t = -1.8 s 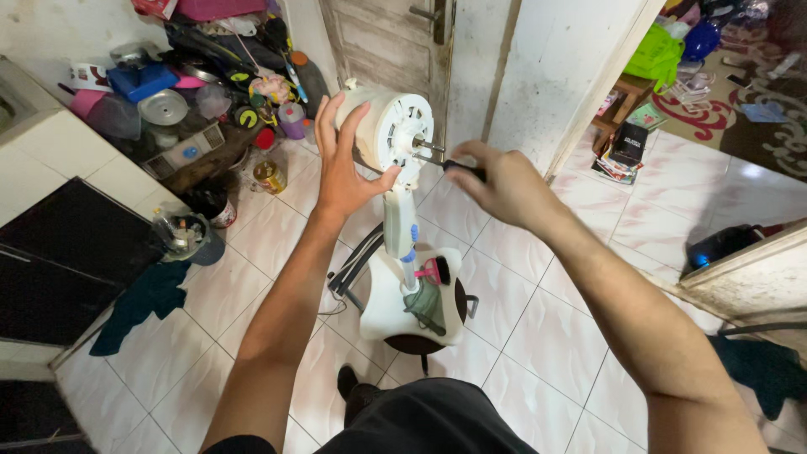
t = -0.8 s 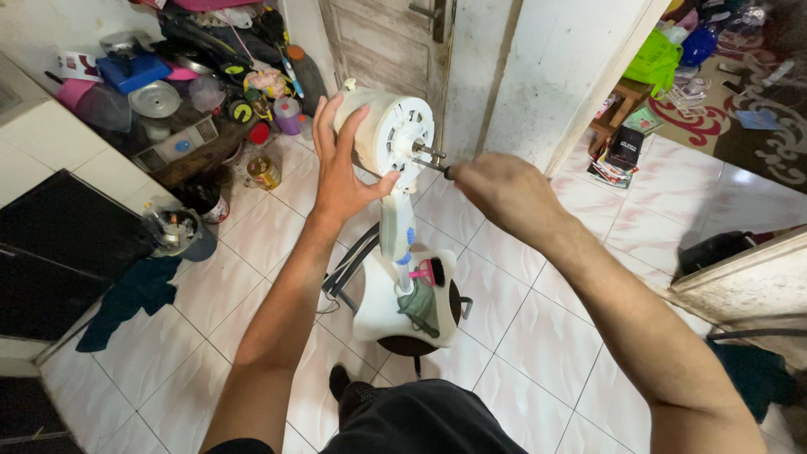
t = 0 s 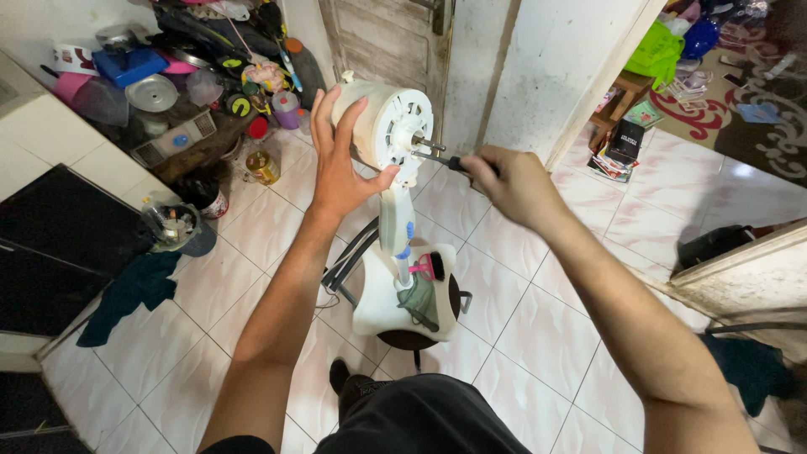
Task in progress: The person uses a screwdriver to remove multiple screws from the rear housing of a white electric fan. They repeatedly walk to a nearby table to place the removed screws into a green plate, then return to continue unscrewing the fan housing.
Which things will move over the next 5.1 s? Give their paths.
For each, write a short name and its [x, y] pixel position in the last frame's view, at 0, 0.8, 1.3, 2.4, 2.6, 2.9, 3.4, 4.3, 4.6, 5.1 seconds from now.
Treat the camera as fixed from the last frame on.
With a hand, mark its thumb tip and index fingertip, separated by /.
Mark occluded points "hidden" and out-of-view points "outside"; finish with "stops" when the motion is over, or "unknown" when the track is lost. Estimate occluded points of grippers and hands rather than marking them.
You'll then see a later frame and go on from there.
right hand: [466, 160]/[471, 168] [465, 168]/[469, 175] [456, 179]/[463, 186] [461, 166]/[474, 162] [459, 183]/[461, 173] [461, 165]/[467, 157] [459, 174]/[468, 166] [464, 157]/[461, 186] [455, 179]/[477, 164] [455, 184]/[472, 181]

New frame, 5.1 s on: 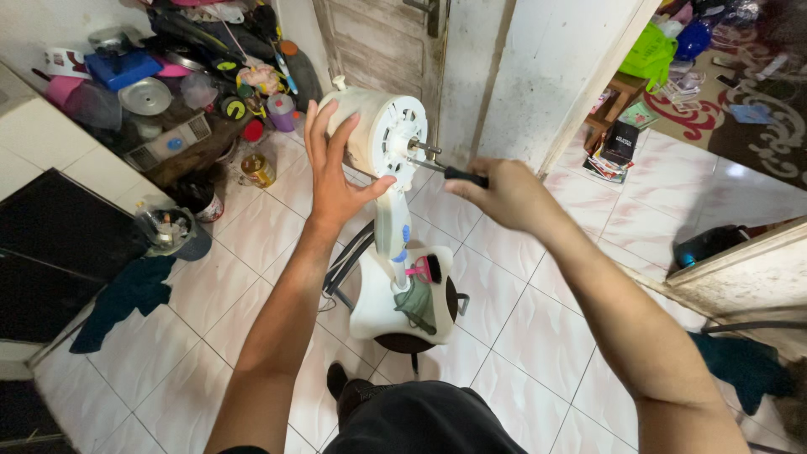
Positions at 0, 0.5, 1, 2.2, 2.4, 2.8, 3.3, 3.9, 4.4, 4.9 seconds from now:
black-handled screwdriver: [451, 173] [450, 168] [450, 174] [443, 177] [444, 175] [447, 174] [444, 173] [485, 194] [485, 208] [482, 208]
left hand: [398, 178]/[356, 116] [398, 177]/[354, 115] [398, 177]/[356, 116] [404, 173]/[392, 166] [404, 176]/[395, 167] [404, 172]/[389, 172] [403, 170]/[405, 154] [414, 170]/[415, 153] [416, 168]/[411, 160] [419, 172]/[416, 162]
right hand: [452, 186]/[469, 184] [456, 182]/[464, 143] [461, 186]/[466, 170] [450, 176]/[455, 186] [456, 189]/[458, 176] [449, 181]/[456, 172] [444, 190]/[457, 177] [487, 206]/[496, 191] [486, 217]/[492, 208] [486, 217]/[486, 210]

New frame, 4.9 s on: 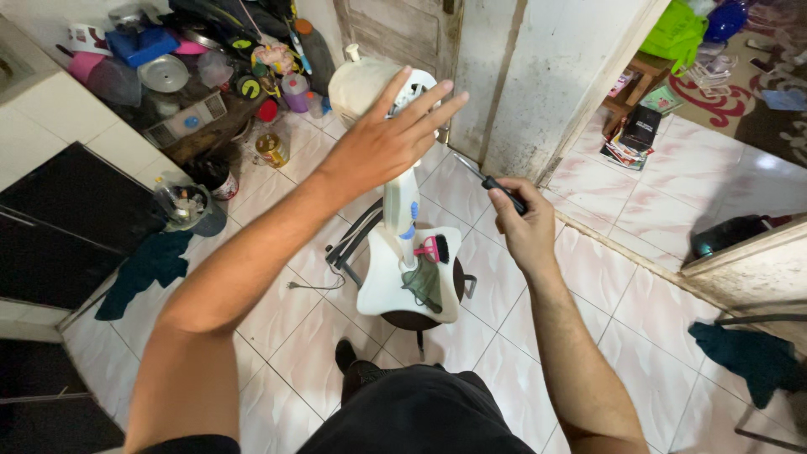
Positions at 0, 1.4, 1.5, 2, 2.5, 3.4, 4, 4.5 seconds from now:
black-handled screwdriver: [489, 183] [526, 199] [529, 211] [572, 286] [748, 366] outside outside outside
left hand: [425, 143]/[422, 133] [391, 173]/[394, 189] [390, 173]/[393, 191] [448, 219]/[446, 219] [581, 239]/[580, 236] outside outside outside
right hand: [494, 192]/[494, 185] [535, 207]/[525, 209] [537, 218]/[525, 219] [579, 295]/[568, 294] [757, 380]/[738, 373] outside outside outside

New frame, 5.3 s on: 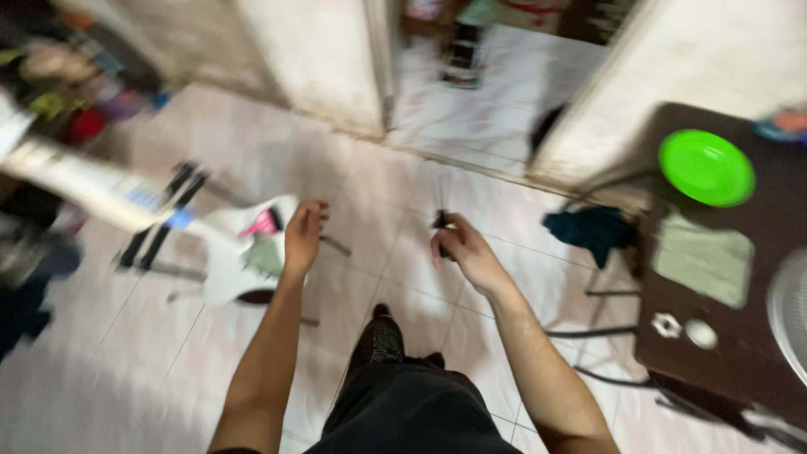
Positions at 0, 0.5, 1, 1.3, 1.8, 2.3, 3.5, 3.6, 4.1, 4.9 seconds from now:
black-handled screwdriver: [441, 221] [254, 191] [138, 270] [184, 221] [163, 233] [90, 206] [91, 193] [83, 193] [86, 187] [73, 184]
white electric fan body: [88, 185] [88, 185] [88, 185] [88, 185] [79, 132] [77, 120] [66, 120] [64, 121] [56, 122] [47, 124]
left hand: [314, 209]/[324, 210] [49, 239]/[70, 227] [82, 224]/[95, 211] [98, 197]/[70, 163] [102, 163]/[113, 152] [85, 146]/[103, 121] [82, 147]/[95, 122] [82, 148]/[93, 123] [72, 148]/[83, 121] [65, 151]/[79, 126]
right hand: [438, 233]/[430, 226] [259, 204]/[245, 199] [152, 277]/[152, 270] [194, 236]/[184, 226] [165, 228]/[157, 227] [83, 219]/[96, 220] [97, 206]/[89, 206] [99, 202]/[72, 204] [74, 194]/[103, 203] [67, 194]/[94, 198]

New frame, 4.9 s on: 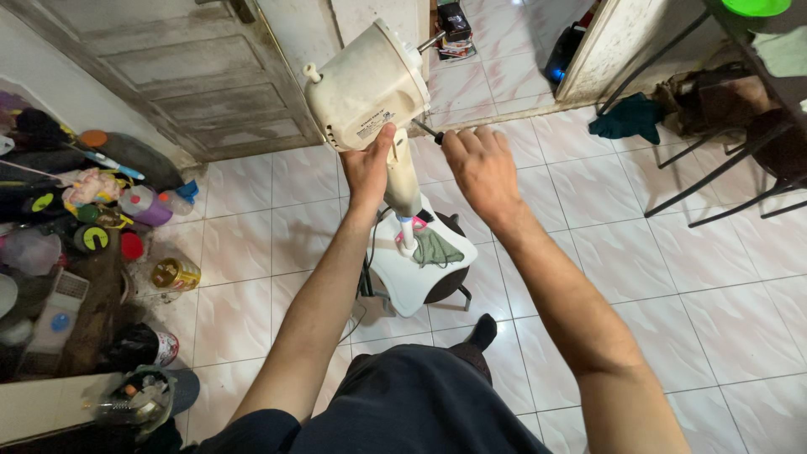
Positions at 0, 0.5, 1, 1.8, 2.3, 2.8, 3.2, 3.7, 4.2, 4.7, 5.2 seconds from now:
left hand: [390, 129]/[373, 112] [391, 128]/[378, 113] [389, 127]/[374, 112] [390, 130]/[373, 110] [388, 130]/[374, 114] [395, 153]/[375, 129] [398, 167]/[384, 142] [397, 167]/[384, 143] [398, 167]/[384, 143] [391, 175]/[372, 160] [405, 139]/[419, 120]
right hand: [447, 145]/[457, 145] [445, 148]/[451, 141] [453, 155]/[435, 135] [446, 149]/[438, 140] [462, 138]/[459, 135] [448, 149]/[454, 138] [451, 142]/[437, 163] [457, 136]/[440, 155] [454, 141]/[442, 160] [460, 134]/[444, 161] [448, 155]/[455, 148]

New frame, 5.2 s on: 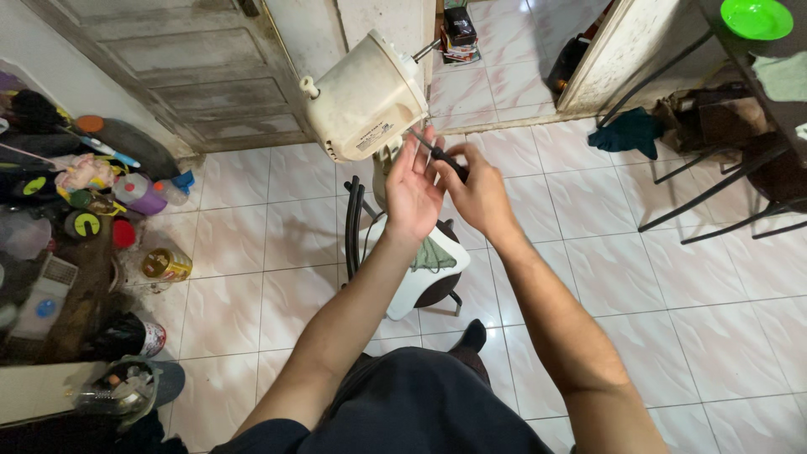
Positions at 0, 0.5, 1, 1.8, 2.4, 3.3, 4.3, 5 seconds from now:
right hand: [444, 166]/[452, 160] [435, 173]/[442, 156] [441, 168]/[445, 150] [444, 159]/[440, 172] [433, 175]/[439, 167] [432, 166]/[442, 151] stops

